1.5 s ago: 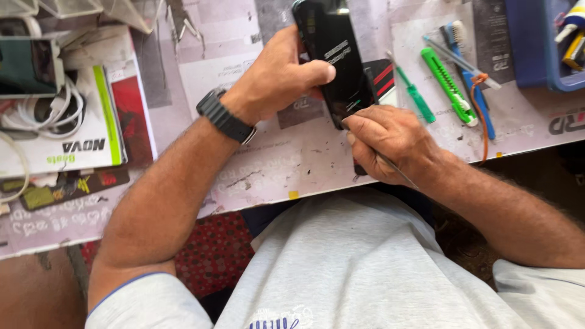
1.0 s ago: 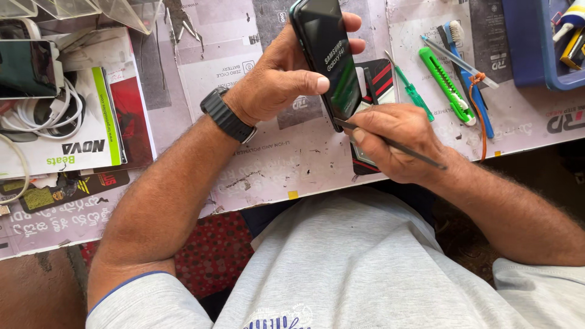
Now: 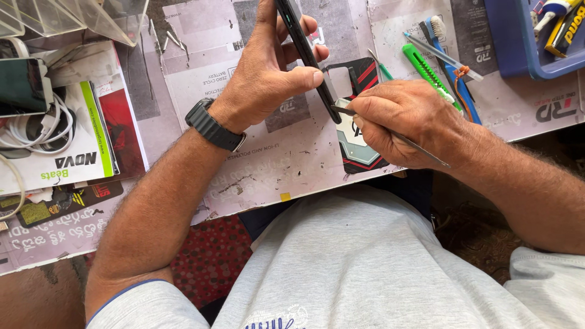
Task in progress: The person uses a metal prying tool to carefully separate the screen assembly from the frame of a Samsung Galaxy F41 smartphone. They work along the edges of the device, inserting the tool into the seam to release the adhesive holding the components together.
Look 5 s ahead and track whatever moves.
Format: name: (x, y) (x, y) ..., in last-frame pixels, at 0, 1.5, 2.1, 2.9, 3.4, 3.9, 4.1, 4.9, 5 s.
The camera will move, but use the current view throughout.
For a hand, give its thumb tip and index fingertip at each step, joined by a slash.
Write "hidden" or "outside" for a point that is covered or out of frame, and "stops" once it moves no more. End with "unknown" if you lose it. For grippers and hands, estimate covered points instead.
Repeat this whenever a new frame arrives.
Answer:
flat metal prying blade: (391, 133) (395, 124) (396, 133) (403, 118) (402, 131) (409, 138) (410, 135) (416, 101) (417, 104)
left hand: (319, 82)/outside (327, 80)/(304, 9) (319, 76)/outside (319, 73)/(281, 7) (321, 75)/(286, 12) (316, 72)/(286, 15) (316, 74)/(285, 17) (313, 76)/(282, 11) (313, 75)/(280, 10)

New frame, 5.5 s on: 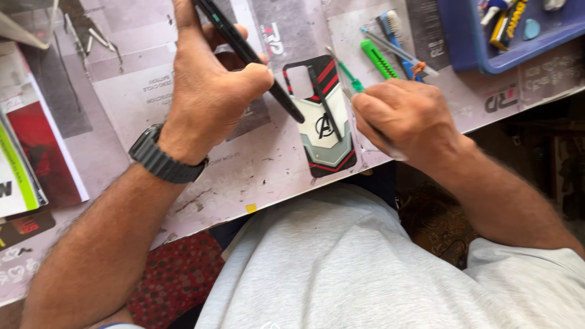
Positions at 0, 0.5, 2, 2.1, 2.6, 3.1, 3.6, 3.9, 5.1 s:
black Samsung smartphone: (247, 55) (248, 55) (253, 71) (253, 73) (259, 76) (248, 57) (244, 55) (243, 56) (249, 57)
green screwdriver: (349, 77) (355, 73) (348, 102) (348, 103) (354, 122) (322, 64) stops
thin black pry stick: (324, 102) (324, 102) (324, 102) (324, 102) (324, 102) (324, 102) (324, 102) (324, 102) (312, 99)
left hand: (258, 71)/outside (260, 71)/outside (264, 89)/outside (264, 91)/outside (268, 91)/(226, 9) (262, 82)/outside (257, 80)/outside (257, 80)/outside (262, 75)/outside
right hand: (357, 110)/(359, 101) (360, 87)/(354, 64) (340, 113)/(347, 90) (340, 111)/(345, 90) (320, 130)/(320, 121) (370, 83)/(379, 69) (423, 61)/(430, 51) (422, 72)/(427, 69) (343, 74)/(343, 70)

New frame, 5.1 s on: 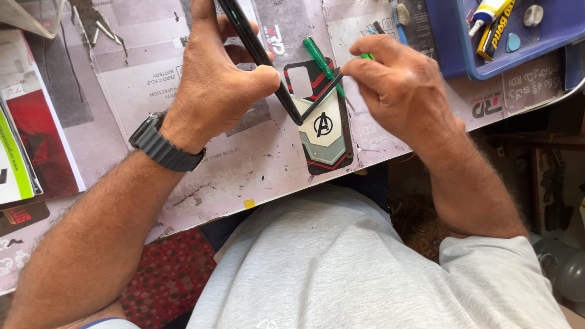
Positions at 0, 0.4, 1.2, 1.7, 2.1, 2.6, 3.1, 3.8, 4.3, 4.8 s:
flat metal prying blade: hidden hidden hidden (362, 118) (366, 121) (365, 118) (368, 88) (362, 87) (360, 79) (355, 104)
thin black pry stick: (322, 96) (321, 89) (329, 77) (312, 77) stops
left hand: (270, 73)/outside (270, 73)/outside (268, 72)/outside (266, 70)/(247, 18) (268, 68)/(254, 27) (269, 62)/(265, 41) (265, 70)/outside (267, 73)/outside stops
right hand: (347, 76)/(347, 72) (344, 79)/(342, 72) (341, 76)/(344, 57) (350, 122)/(360, 103) (375, 128)/(372, 108) (380, 120)/(377, 109) (341, 94)/(355, 84) (322, 98)/(322, 90) (313, 103)/(314, 93) (308, 108)/(310, 100)

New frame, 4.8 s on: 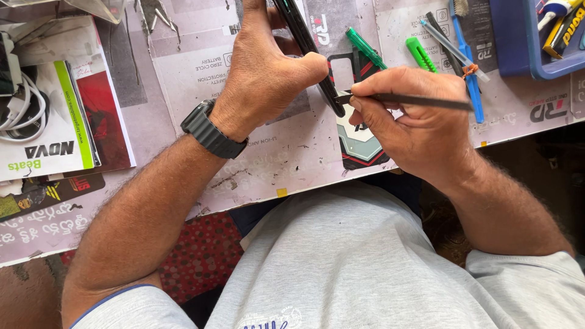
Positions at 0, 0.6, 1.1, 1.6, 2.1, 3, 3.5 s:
flat metal prying blade: (404, 99) (396, 132) (393, 150) (415, 90) (406, 112) (407, 136) (403, 143)
left hand: (317, 63)/outside (316, 59)/outside (317, 56)/(282, 3) (322, 63)/outside (322, 60)/(288, 3) (326, 60)/(294, 5) (325, 58)/(293, 11)
right hand: (354, 100)/(357, 92) (350, 104)/(355, 103) (355, 105)/(351, 108) (353, 104)/(350, 98) stops

